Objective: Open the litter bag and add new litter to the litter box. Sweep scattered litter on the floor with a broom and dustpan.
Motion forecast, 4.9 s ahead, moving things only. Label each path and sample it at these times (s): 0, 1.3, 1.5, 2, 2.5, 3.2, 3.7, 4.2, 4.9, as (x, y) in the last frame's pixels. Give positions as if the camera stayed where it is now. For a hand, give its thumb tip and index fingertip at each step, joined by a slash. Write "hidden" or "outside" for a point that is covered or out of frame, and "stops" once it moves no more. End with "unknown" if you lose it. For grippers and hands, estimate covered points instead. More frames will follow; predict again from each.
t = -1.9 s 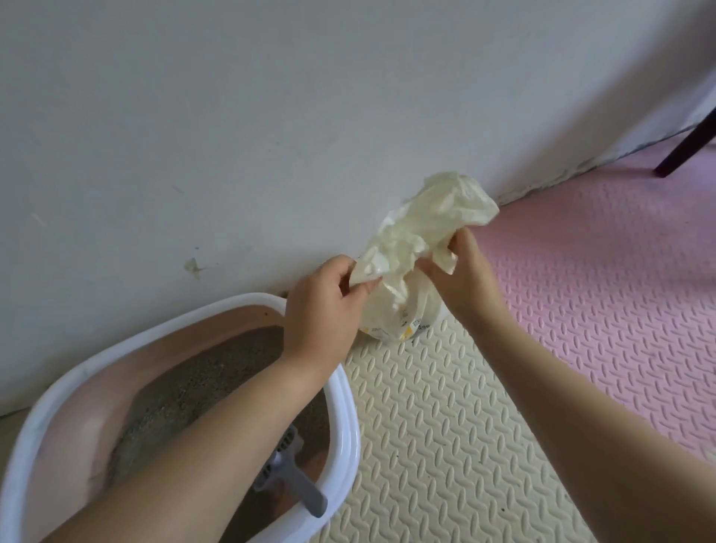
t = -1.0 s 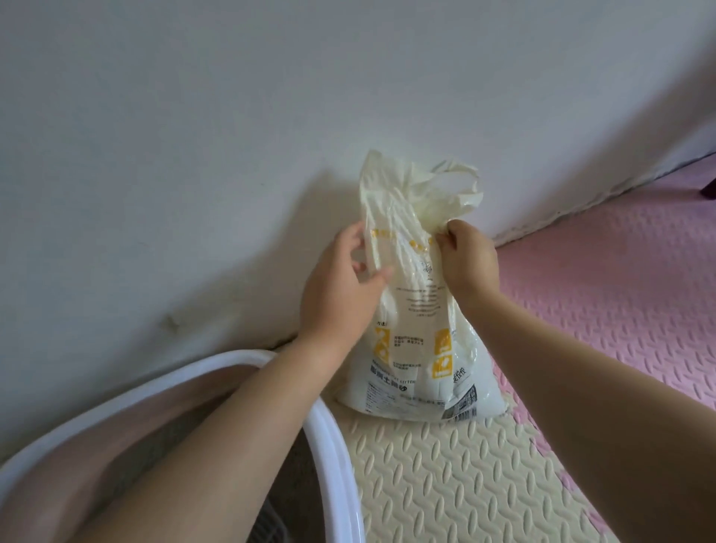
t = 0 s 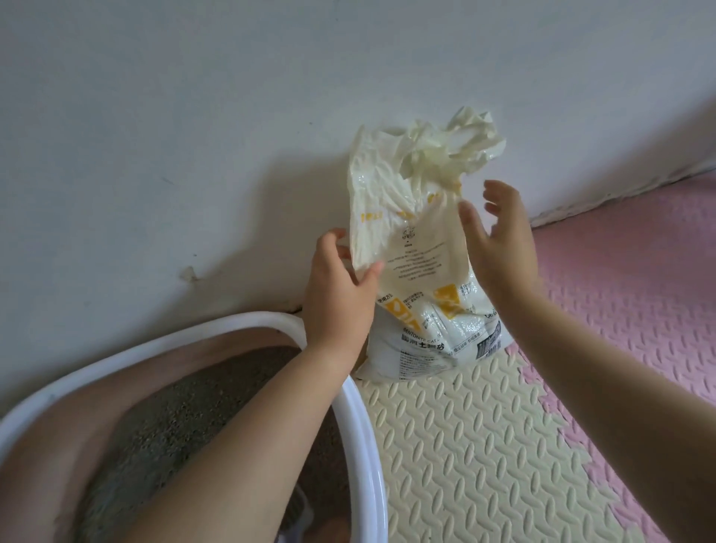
pale yellow plastic litter bag: (423, 263) (416, 289) (416, 289) (416, 289) (416, 289) (416, 289) hidden hidden hidden
peach litter box with white rim: (196, 448) (217, 470) (230, 459) (236, 480) stops
left hand: (380, 256)/(348, 232) outside outside outside outside unknown
right hand: (460, 203)/(484, 182) (347, 487)/(358, 431) (361, 483)/(372, 432) (289, 542)/(320, 479) outside/(202, 505) unknown

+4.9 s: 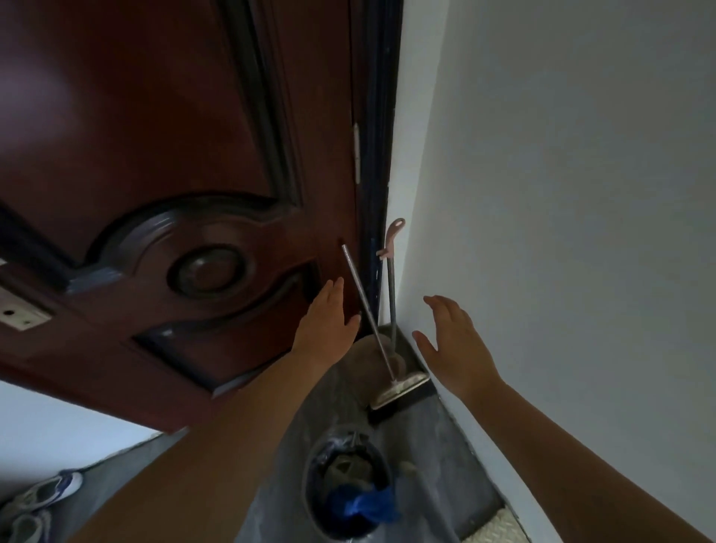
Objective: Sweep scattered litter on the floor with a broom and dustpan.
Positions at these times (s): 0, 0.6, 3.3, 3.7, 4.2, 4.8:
broom with dark bristles: (401, 394) (401, 394) (410, 406) (435, 425) outside outside
long-handled pinkish dustpan: (370, 362) (370, 362) (376, 366) (394, 380) (441, 497) outside
left hand: (358, 312)/(338, 274) (360, 257)/(346, 233) (379, 262)/(378, 260) (372, 292)/(370, 290) (440, 417)/(420, 400) outside
right hand: (416, 329)/(427, 294) (392, 247)/(388, 221) (438, 368)/(443, 367) (478, 471)/(491, 470) outside outside

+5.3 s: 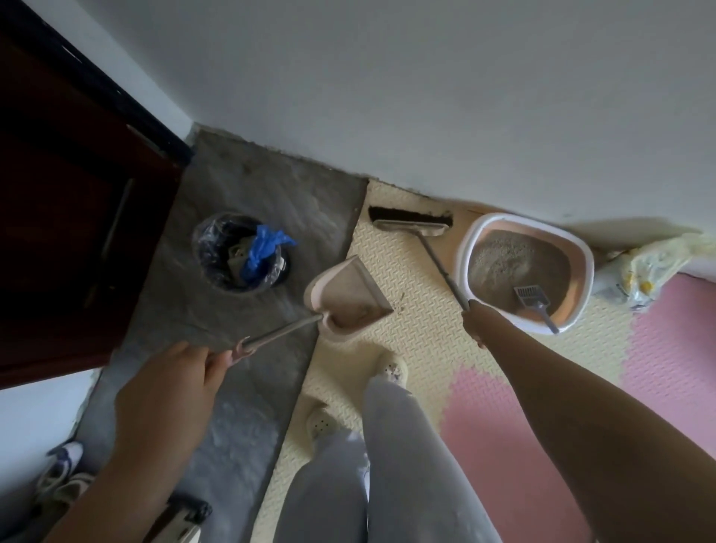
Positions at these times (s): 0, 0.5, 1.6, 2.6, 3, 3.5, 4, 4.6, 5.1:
broom with dark bristles: (411, 224) (388, 309) (392, 349) (396, 381) (403, 357) (405, 395) (456, 396) (463, 422) (395, 406)
long-handled pinkish dustpan: (348, 298) (307, 379) (324, 408) (319, 461) (328, 458) (329, 462) (348, 462) (357, 445) (343, 450)
left hand: (227, 362)/(215, 377) (167, 426)/(159, 435) (159, 469)/(147, 452) (283, 477)/(261, 464) (256, 480)/(251, 473) (258, 477)/(248, 473) (268, 465)/(267, 463) (292, 429)/(283, 434) (298, 431)/(295, 431)
right hand: (469, 314)/(468, 316) (455, 435)/(455, 421) (479, 456)/(470, 452) (476, 526)/(472, 512) (482, 491)/(476, 492) (510, 539)/(508, 517) outside outside (422, 540)/outside

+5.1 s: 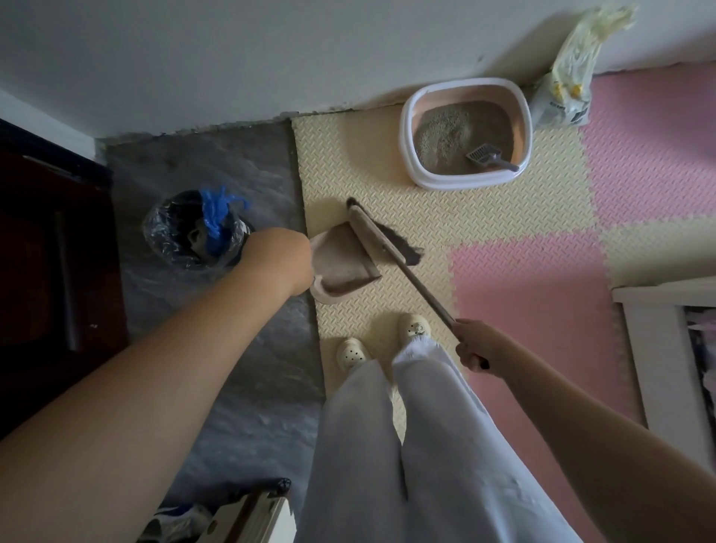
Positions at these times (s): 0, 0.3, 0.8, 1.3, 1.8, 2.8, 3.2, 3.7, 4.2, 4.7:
broom with dark bristles: (383, 234) (331, 253) (374, 200) (335, 237) (337, 209) (331, 196) (330, 238) (358, 209) (352, 183) (307, 247)
long-handled pinkish dustpan: (342, 262) (335, 266) (321, 262) (314, 264) (311, 262) (308, 259) (311, 265) (314, 263) (311, 280) (311, 283)
left hand: (292, 262)/(289, 264) (296, 265)/(291, 267) (282, 274)/(268, 288) (293, 283)/(268, 292) (284, 282)/(269, 272) (284, 260)/(269, 255) (291, 253)/(276, 249) (285, 268)/(263, 261) (267, 292)/(253, 299) (268, 285)/(256, 293)
right hand: (457, 332)/(461, 334) (455, 345)/(448, 351) (481, 316)/(466, 312) (410, 341)/(413, 345) (460, 319)/(459, 329) (471, 300)/(457, 291) (427, 339)/(437, 343) (494, 314)/(487, 324) (450, 273)/(439, 278) (460, 318)/(458, 332)

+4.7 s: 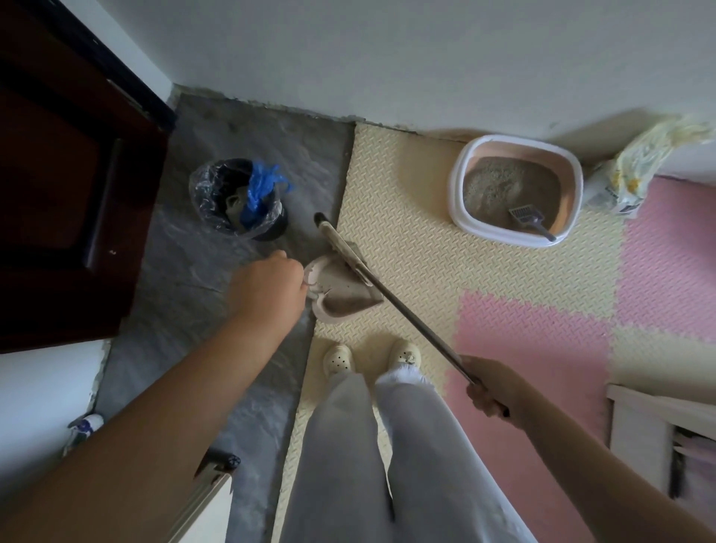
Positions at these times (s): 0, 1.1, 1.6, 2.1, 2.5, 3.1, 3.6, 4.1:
broom with dark bristles: (345, 250) (659, 286) (575, 274) (445, 291) (454, 291) (432, 283) (414, 220) (421, 279)
long-handled pinkish dustpan: (341, 286) (538, 265) (498, 255) (381, 283) (356, 292) (336, 282) (332, 270) (348, 278)
left hand: (303, 274)/(290, 278) (474, 241)/(461, 240) (423, 236)/(416, 234) (316, 257)/(308, 255) (285, 266)/(280, 262) (263, 265)/(258, 263) (251, 262)/(249, 260) (285, 271)/(277, 271)
right hand: (465, 364)/(459, 377) (636, 371)/(636, 367) (519, 358)/(521, 352) (455, 422)/(457, 418) (496, 433)/(483, 433) (472, 412)/(463, 421) (446, 324)/(445, 325) (520, 427)/(511, 434)

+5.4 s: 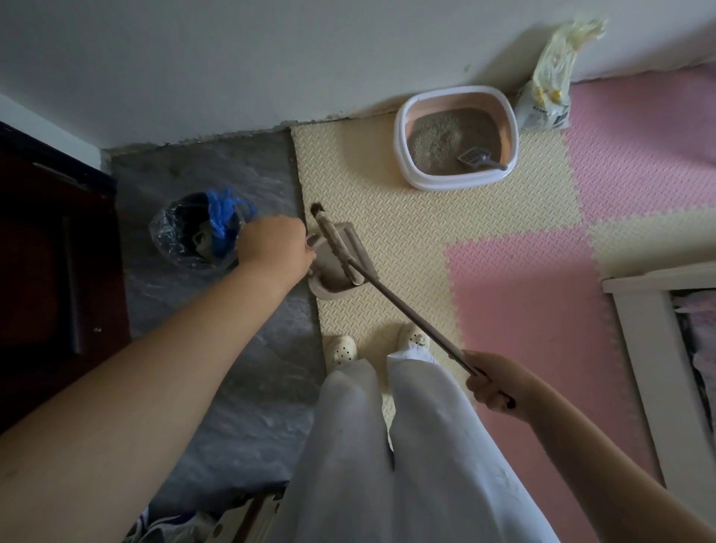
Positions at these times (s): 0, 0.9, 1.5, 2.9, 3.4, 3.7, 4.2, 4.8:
broom with dark bristles: (338, 244) (332, 212) (198, 151) (89, 200) (88, 184) (124, 187) (116, 197) (94, 184)
long-handled pinkish dustpan: (340, 262) (275, 279) (160, 252) (15, 258) outside (75, 233) (64, 238) outside
left hand: (309, 244)/(286, 241) (152, 290)/(131, 319) outside outside (43, 319)/(68, 324) (108, 307)/(103, 309) (163, 315)/(174, 308) (154, 373)/(164, 341)
right hand: (467, 359)/(476, 367) (460, 295)/(462, 304) (437, 238)/(458, 248) (297, 254)/(294, 264) (306, 270)/(318, 277) (326, 278)/(334, 286) stops

